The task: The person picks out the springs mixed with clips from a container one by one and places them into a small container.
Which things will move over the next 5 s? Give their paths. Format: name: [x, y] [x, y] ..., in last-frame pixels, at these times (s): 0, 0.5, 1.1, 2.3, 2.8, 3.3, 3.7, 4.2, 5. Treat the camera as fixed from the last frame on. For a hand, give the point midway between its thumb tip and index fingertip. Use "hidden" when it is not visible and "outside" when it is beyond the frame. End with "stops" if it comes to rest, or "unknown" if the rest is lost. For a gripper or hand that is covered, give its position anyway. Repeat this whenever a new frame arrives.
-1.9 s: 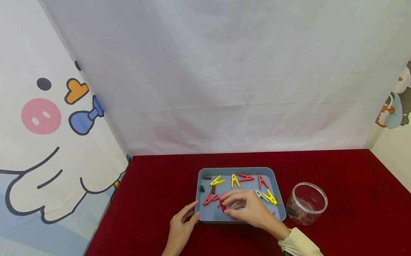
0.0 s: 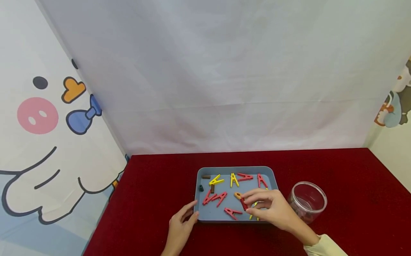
red spring: [244, 204] [251, 203] [263, 202] [290, 196] [300, 195] [306, 195] [307, 195] hidden hidden
right hand: [241, 202] [248, 201] [260, 201] [285, 194] [293, 193] [298, 193] [300, 194] [297, 191] [279, 188]

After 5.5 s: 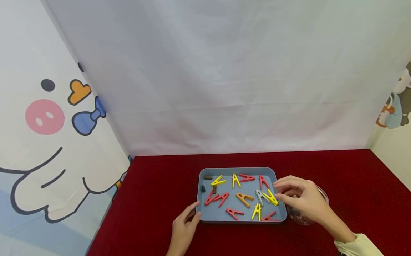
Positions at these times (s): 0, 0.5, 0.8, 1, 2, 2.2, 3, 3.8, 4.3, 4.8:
right hand: [268, 188] [254, 186] [245, 184] [241, 184] [224, 184] [222, 184] [214, 184] [210, 186] stops

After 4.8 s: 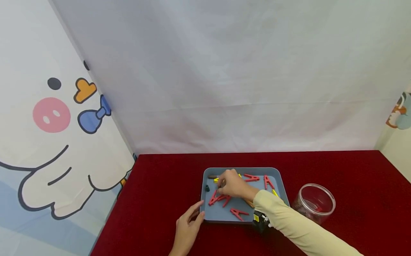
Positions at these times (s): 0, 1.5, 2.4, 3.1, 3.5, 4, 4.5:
brown spring: [220, 185] [228, 186] [237, 188] [243, 191] [247, 192] [255, 193] [264, 195]
right hand: [214, 185] [224, 185] [233, 187] [239, 190] [243, 192] [251, 193] [260, 195]

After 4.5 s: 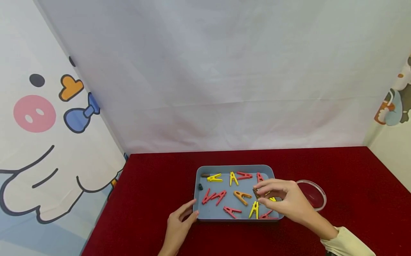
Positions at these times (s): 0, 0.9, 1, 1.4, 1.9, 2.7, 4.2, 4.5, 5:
brown spring: [257, 193] [271, 193] [272, 194] [277, 191] [287, 193] [298, 193] hidden hidden hidden
right hand: [253, 193] [267, 194] [268, 194] [272, 193] [281, 193] [292, 193] [291, 188] [283, 186] [269, 183]

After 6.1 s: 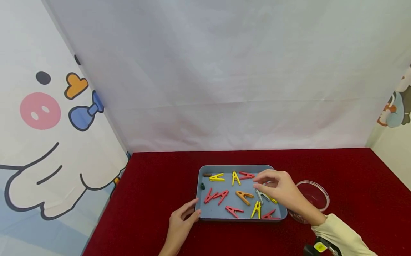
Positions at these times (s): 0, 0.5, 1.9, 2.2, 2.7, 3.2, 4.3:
right hand: [248, 181] [238, 180] [222, 182] [218, 181] [212, 181] [206, 180] [199, 181]

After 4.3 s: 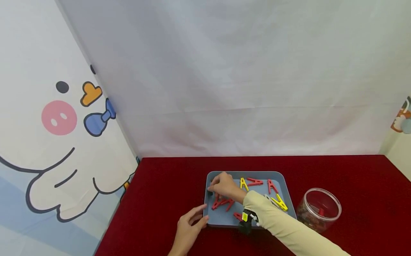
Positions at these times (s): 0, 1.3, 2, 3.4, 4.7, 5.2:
dark green spring: [210, 192] [212, 191] [219, 192] [241, 192] [265, 195] [279, 196]
right hand: [206, 186] [208, 187] [215, 189] [236, 188] [259, 192] [273, 194]

